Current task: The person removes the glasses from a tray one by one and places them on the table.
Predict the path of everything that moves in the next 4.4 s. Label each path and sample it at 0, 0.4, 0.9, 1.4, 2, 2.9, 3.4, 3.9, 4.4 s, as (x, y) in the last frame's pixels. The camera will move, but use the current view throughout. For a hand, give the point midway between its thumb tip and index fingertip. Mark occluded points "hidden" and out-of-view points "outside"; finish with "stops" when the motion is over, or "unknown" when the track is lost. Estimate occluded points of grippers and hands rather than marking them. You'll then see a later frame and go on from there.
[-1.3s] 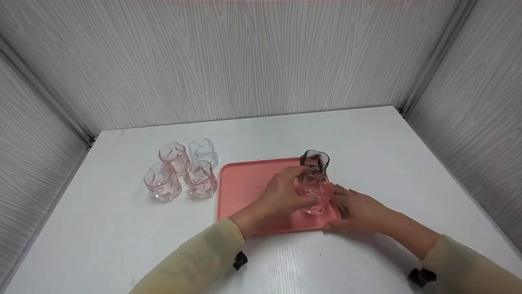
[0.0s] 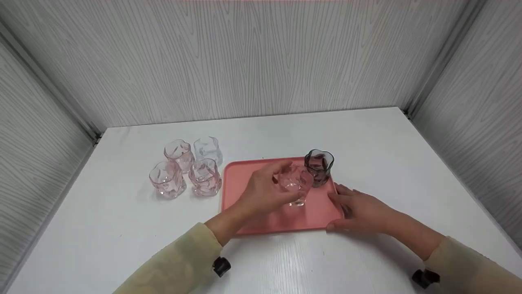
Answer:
pink translucent glass: (294, 185) (254, 177) (217, 180) (201, 191) (195, 202) (197, 207) stops
left hand: (294, 174) (254, 166) (218, 169) (201, 181) (196, 190) (199, 194) (200, 193) (200, 194) (197, 183)

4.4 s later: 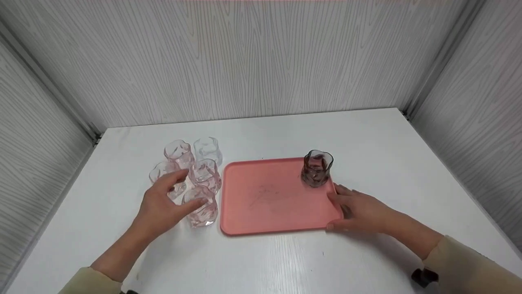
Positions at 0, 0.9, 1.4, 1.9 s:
left hand: (197, 183) (308, 148) (319, 155) (319, 156)

